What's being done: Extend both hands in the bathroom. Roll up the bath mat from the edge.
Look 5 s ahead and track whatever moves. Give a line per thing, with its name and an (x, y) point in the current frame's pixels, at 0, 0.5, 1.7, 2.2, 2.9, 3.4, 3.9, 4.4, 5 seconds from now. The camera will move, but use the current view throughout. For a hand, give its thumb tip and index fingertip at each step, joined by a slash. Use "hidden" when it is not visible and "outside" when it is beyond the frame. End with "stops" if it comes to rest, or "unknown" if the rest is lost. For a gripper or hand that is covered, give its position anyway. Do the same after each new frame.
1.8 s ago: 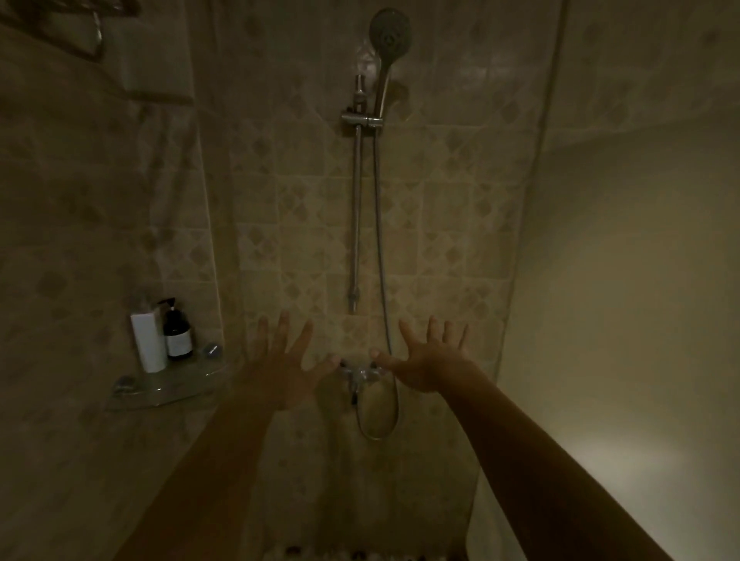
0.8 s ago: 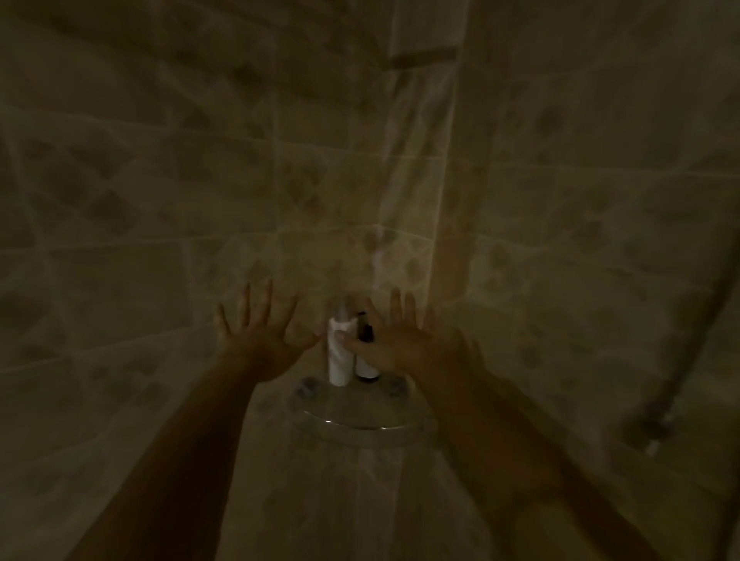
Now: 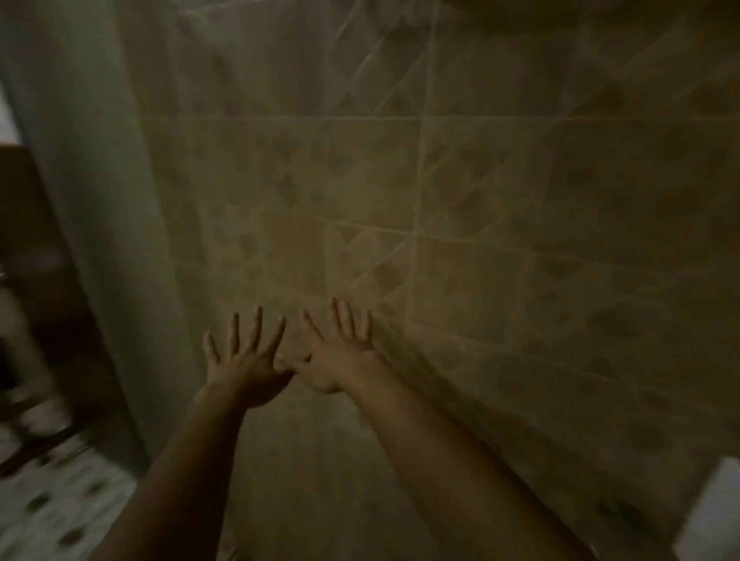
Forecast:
left hand: (304, 360)/(282, 315) outside outside outside outside outside outside outside outside
right hand: (282, 354)/(307, 307) (11, 525)/(40, 446) outside outside outside outside outside outside outside

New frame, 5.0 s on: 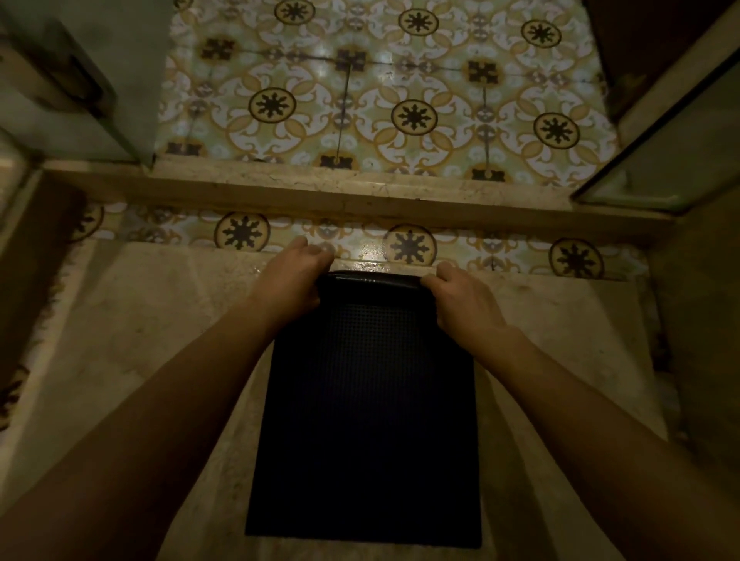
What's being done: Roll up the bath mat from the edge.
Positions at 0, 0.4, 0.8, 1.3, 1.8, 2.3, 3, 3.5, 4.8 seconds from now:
black bath mat: (369, 399) (370, 403) (372, 405) (371, 409) (371, 414) (371, 419) (372, 426) (370, 433) (371, 445)
left hand: (314, 285)/(322, 275) (317, 293)/(320, 284) (325, 293)/(330, 272) (320, 296)/(331, 285) (319, 308)/(331, 294) (313, 309)/(321, 290) (314, 328)/(324, 307) (311, 335)/(319, 317) (308, 354)/(318, 338)
right hand: (441, 303)/(430, 287) (444, 297)/(430, 281) (446, 303)/(433, 289) (446, 312)/(433, 295) (450, 316)/(441, 303) (452, 318)/(447, 305) (453, 342)/(443, 320) (449, 350)/(443, 329) (451, 366)/(442, 338)

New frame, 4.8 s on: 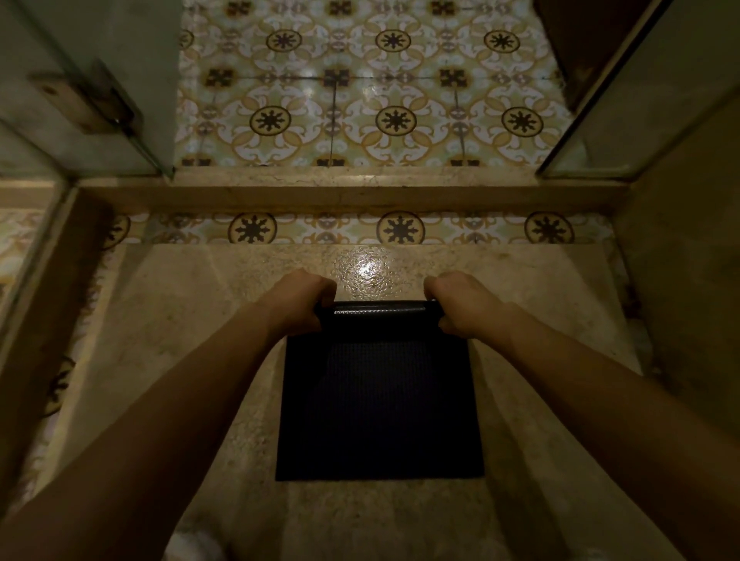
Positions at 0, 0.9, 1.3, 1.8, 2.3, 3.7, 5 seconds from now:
black bath mat: (379, 387) (380, 364) (379, 319) (380, 311) (380, 313) (380, 321) (384, 303)
left hand: (319, 319)/(326, 306) (318, 306)/(334, 285) (325, 266)/(338, 244) (326, 260)/(336, 240) (325, 270)/(335, 248) (327, 284)/(338, 264) (325, 281)/(328, 259)
right hand: (443, 320)/(433, 298) (444, 309)/(432, 287) (440, 270)/(431, 246) (443, 264)/(432, 241) (444, 274)/(426, 246) (440, 279)/(429, 261) (444, 279)/(438, 253)

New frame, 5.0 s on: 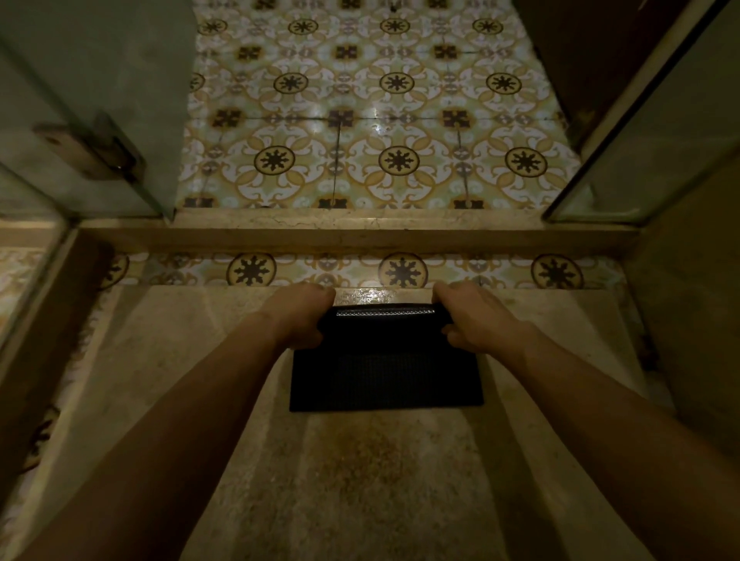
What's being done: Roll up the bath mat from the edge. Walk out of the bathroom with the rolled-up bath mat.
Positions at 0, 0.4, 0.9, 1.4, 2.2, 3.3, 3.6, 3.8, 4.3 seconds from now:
black bath mat: (384, 355) (386, 354) (387, 360) (386, 364) (386, 377) (388, 406) (344, 202) hidden hidden
left hand: (323, 330)/(326, 307) (326, 339)/(328, 311) (317, 343)/(333, 321) (317, 343)/(330, 330) (313, 362)/(326, 357) (310, 427)/(320, 380) (112, 239)/(184, 113) unknown
right hand: (447, 331)/(441, 302) (451, 336)/(442, 302) (449, 345)/(443, 326) (456, 344)/(440, 327) (455, 387)/(443, 345) (469, 428)/(466, 383) (565, 280)/(546, 162) unknown

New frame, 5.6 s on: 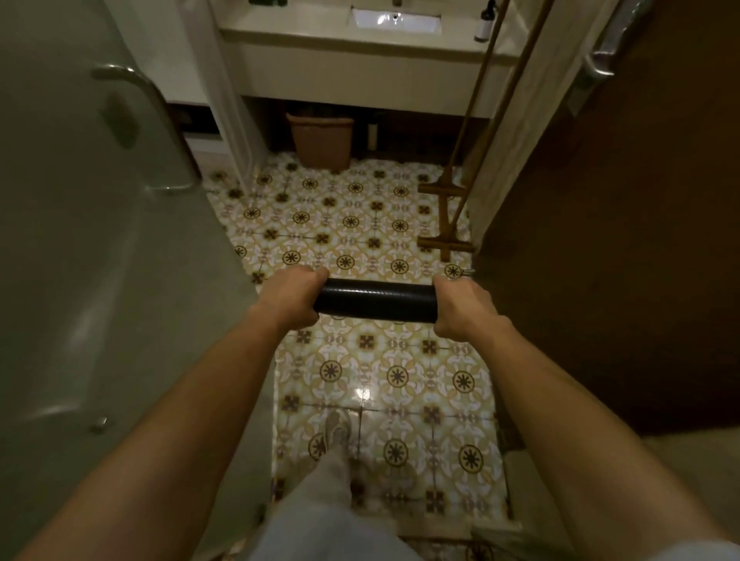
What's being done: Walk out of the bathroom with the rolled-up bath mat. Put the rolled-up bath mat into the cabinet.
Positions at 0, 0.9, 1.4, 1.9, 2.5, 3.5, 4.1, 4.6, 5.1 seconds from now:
black bath mat: (377, 300) (326, 128) (258, 95) (185, 70) (117, 41) outside outside outside (171, 39)
left hand: (313, 315)/(322, 288) (291, 143)/(290, 128) (232, 113)/(229, 100) (160, 87)/(155, 78) (91, 55)/(86, 44) outside outside outside (147, 33)/(149, 38)
right hand: (437, 326)/(435, 294) (369, 135)/(363, 121) (297, 96)/(290, 86) (222, 66)/(214, 60) (155, 41)/(145, 33) outside outside outside (193, 42)/(195, 40)

